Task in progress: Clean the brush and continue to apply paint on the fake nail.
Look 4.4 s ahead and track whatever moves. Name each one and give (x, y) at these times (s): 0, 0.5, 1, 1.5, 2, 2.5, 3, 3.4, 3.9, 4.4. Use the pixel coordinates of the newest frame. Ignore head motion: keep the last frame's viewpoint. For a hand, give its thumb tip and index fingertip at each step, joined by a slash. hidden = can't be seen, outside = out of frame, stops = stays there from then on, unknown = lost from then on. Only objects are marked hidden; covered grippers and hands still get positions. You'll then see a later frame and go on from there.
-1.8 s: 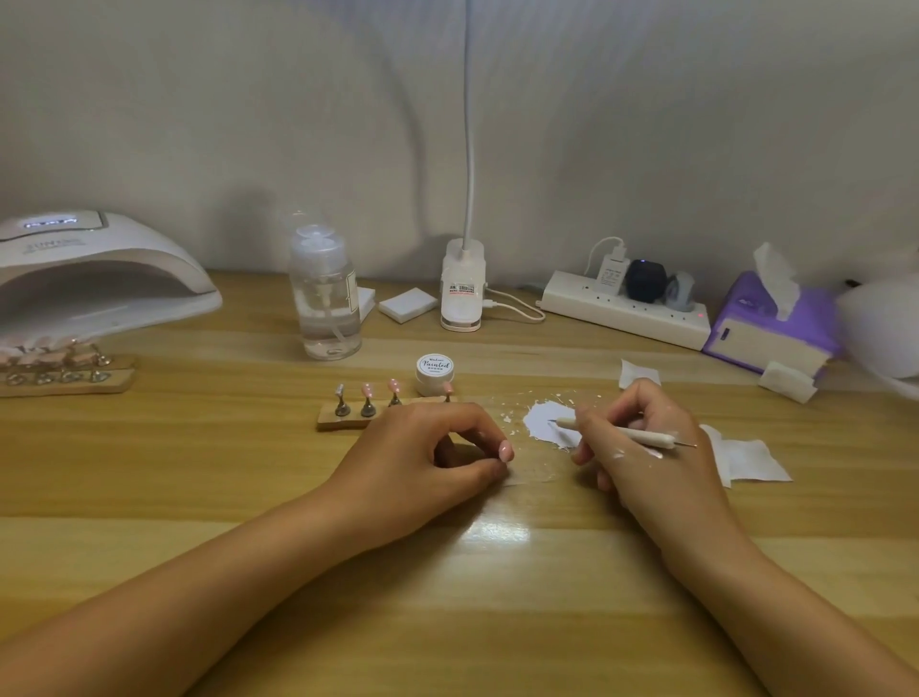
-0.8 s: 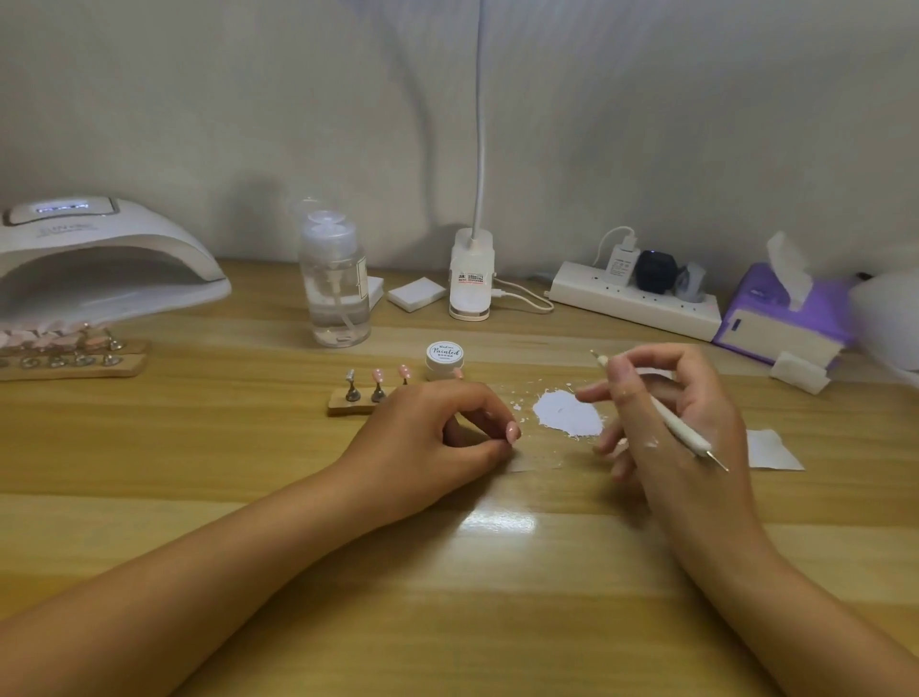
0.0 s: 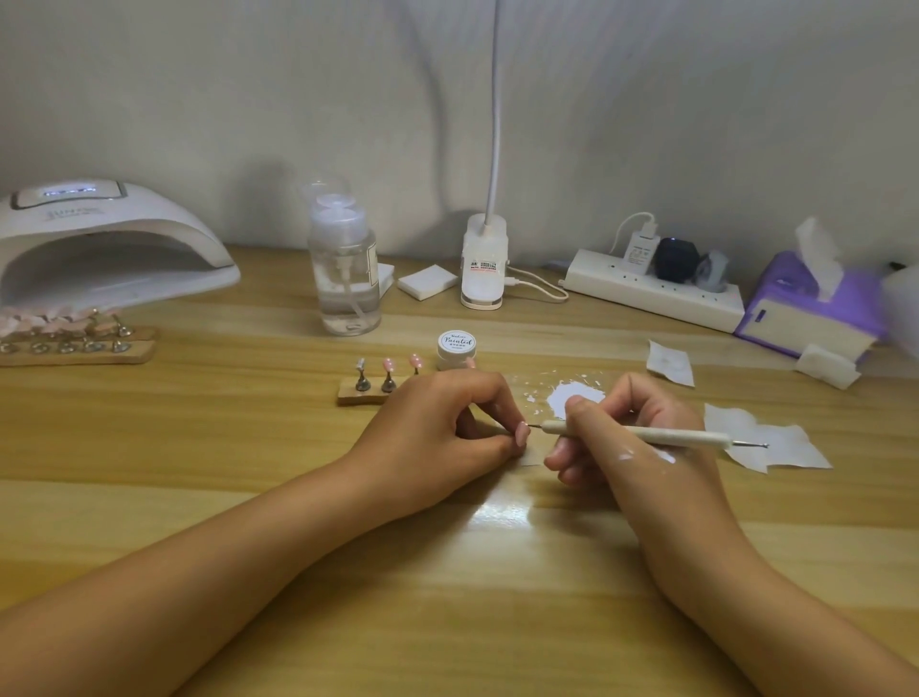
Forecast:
white dotting tool: (643, 434) (641, 434) (642, 435) (655, 431) (648, 434) (642, 436) (650, 433) (682, 423) (700, 418) (646, 444)
right hand: (567, 401)/(595, 430) (566, 401)/(592, 429) (565, 403)/(592, 429) (577, 397)/(605, 426) (569, 396)/(601, 433) (566, 395)/(591, 431) (574, 394)/(601, 428) (607, 400)/(633, 423) (634, 358)/(652, 397) (556, 418)/(594, 448)

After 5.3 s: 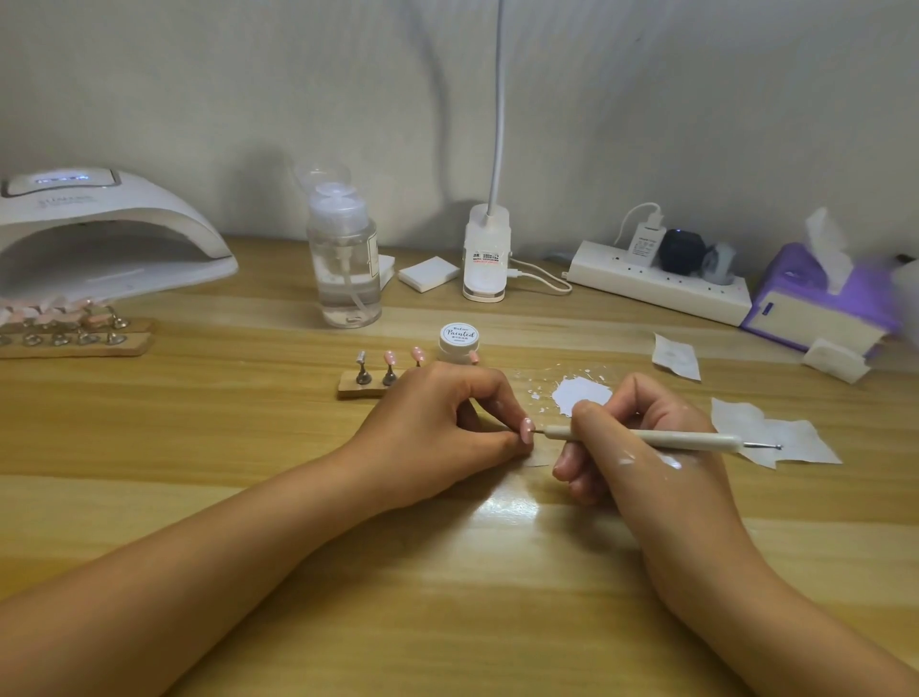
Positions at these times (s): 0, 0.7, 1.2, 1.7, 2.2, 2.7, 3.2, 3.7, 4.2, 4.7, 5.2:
white dotting tool: (653, 438) (659, 437) (653, 438) (654, 438) (726, 409) (688, 414) (656, 443) (656, 443) (656, 442) (654, 442) (661, 443)
right hand: (566, 415)/(595, 444) (573, 410)/(609, 440) (571, 412)/(606, 435) (571, 402)/(601, 431) (638, 355)/(674, 394) (621, 400)/(645, 416) (576, 427)/(604, 448) (572, 431)/(602, 450) (562, 423)/(603, 447) (561, 421)/(604, 448) (567, 421)/(612, 446)

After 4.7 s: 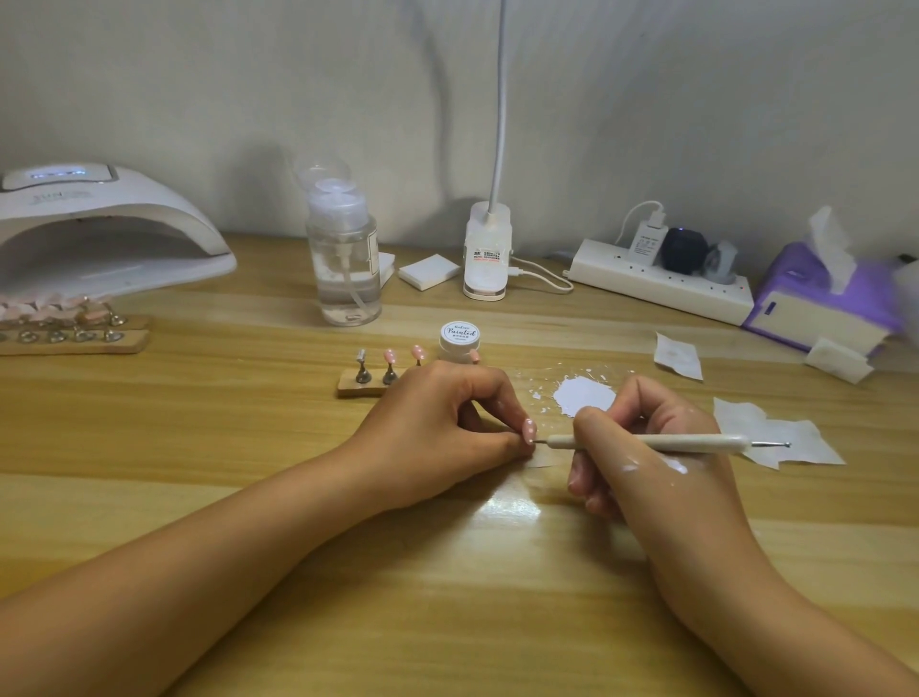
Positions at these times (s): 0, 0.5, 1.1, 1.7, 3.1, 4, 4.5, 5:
white dotting tool: (658, 443) (665, 444) (722, 438) (734, 420) (701, 424) (689, 427) (646, 365) (713, 370)
pink fake nail on metal stand: (528, 431) (528, 433) (528, 430) (521, 378) (459, 354) stops
pink fake nail on metal stand: (418, 354) (418, 354) (418, 354) hidden (420, 356) (431, 378) (427, 360) (433, 364)
wooden nail stand holder: (408, 381) (408, 381) (408, 381) (408, 381) (408, 381) (427, 382) stops
left hand: (527, 444)/(527, 437) (531, 447)/(527, 440) (528, 441)/(532, 434) (524, 389)/(530, 364) (456, 379)/(431, 355) (461, 383)/(452, 361) (442, 370)/(423, 359) (442, 366)/(433, 362)
right hand: (564, 421)/(607, 448) (569, 421)/(615, 447) (638, 369)/(677, 422) (659, 366)/(692, 411) (621, 372)/(654, 415) (597, 364)/(616, 366) (657, 345)/(703, 341) (708, 310)/(719, 362)

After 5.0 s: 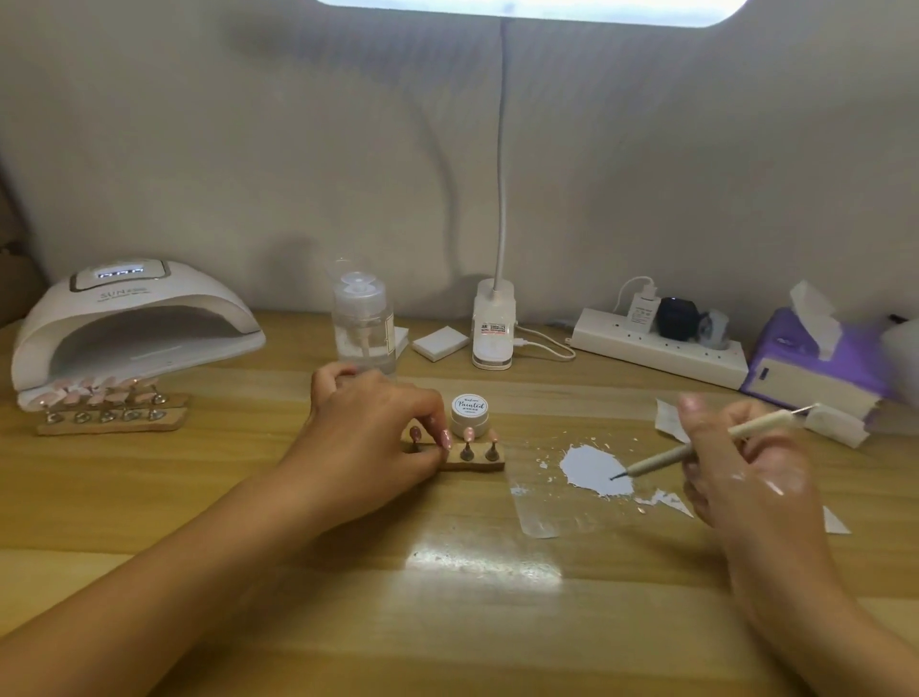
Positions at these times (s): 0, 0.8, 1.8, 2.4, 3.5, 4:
white dotting tool: (704, 446) (708, 444) (675, 504) (664, 506) (669, 511) (724, 505)
pink fake nail on metal stand: (445, 438) (540, 501) stops
left hand: (454, 440)/(445, 437) (540, 512)/(547, 503) (542, 516)/(554, 514) (538, 516)/(550, 512) (541, 515)/(555, 515) (541, 509)/(550, 508)
right hand: (693, 389)/(708, 438) (648, 412)/(652, 416) (579, 478)/(618, 504) (573, 481)/(610, 507) (580, 503)/(601, 516) (623, 468)/(667, 510)

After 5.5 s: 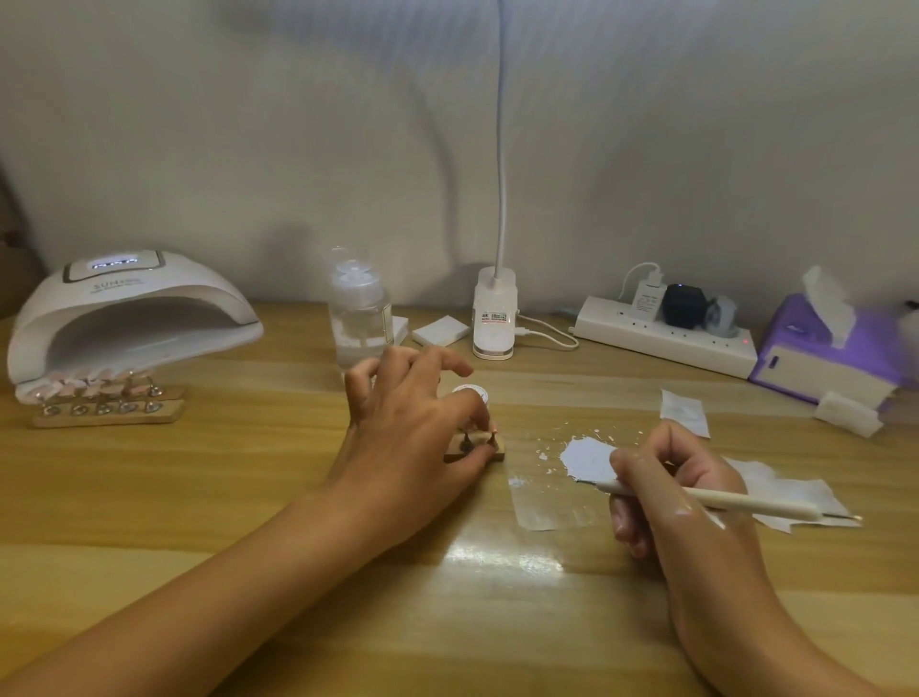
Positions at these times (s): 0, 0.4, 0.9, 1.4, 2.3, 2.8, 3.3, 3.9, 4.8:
white dotting tool: (712, 499) (687, 502) (688, 466) (726, 460) (681, 499) (694, 499) (679, 502) (681, 503) (680, 482)
pink fake nail on metal stand: (492, 430) (498, 432) (567, 478) (560, 497) (556, 498) stops
left hand: (500, 450)/(484, 432) (509, 446)/(492, 437) (566, 488)/(581, 475) (554, 506)/(565, 500) (545, 508)/(555, 503) stops
right hand: (608, 455)/(648, 499) (595, 431)/(614, 460) (629, 434)/(655, 470) (658, 407)/(670, 432) (587, 474)/(621, 497) (586, 468)/(635, 492) (587, 490)/(611, 504) (594, 490)/(621, 507) (618, 470)/(637, 481)

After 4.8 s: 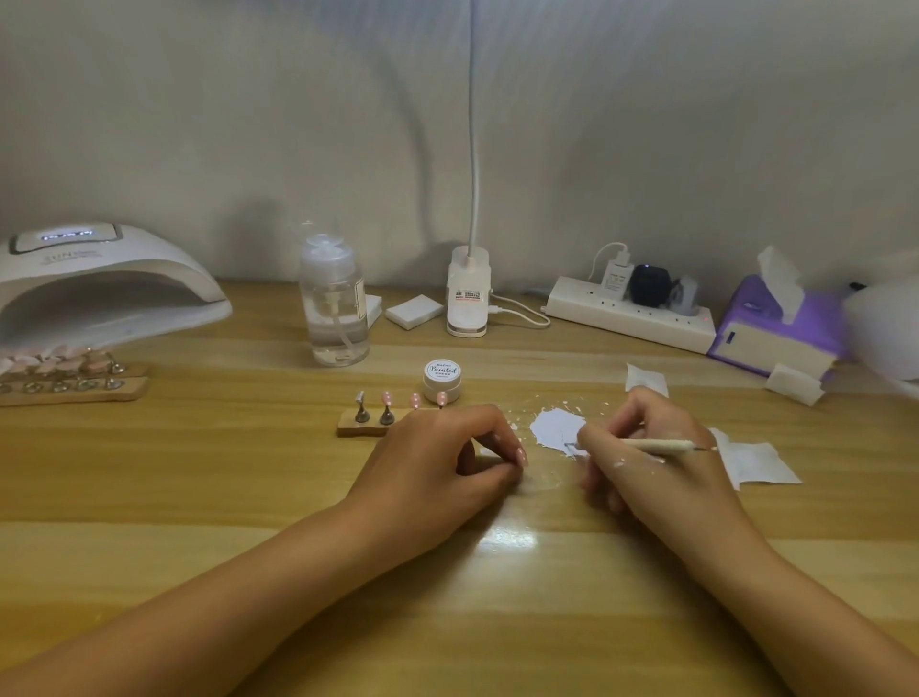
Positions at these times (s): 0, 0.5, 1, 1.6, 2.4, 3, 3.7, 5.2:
white dotting tool: (640, 446) (645, 469) (638, 471) (645, 469) (635, 469) (672, 475) (593, 464) (517, 416)
pink fake nail on metal stand: (521, 457) (520, 457) (519, 458) (520, 457) (519, 458) (520, 452) (519, 427) hidden
left hand: (514, 472)/(521, 464) (512, 474)/(518, 464) (511, 473)/(519, 466) (513, 471)/(518, 464) (511, 471)/(518, 465) (514, 464)/(522, 457) (528, 441)/(516, 399) (360, 452)/(370, 389)
right hand: (583, 437)/(601, 446) (551, 442)/(582, 461) (549, 451)/(577, 465) (555, 448)/(585, 464) (545, 431)/(574, 461) (584, 401)/(613, 426) (522, 454)/(545, 405) (474, 414)/(490, 381)

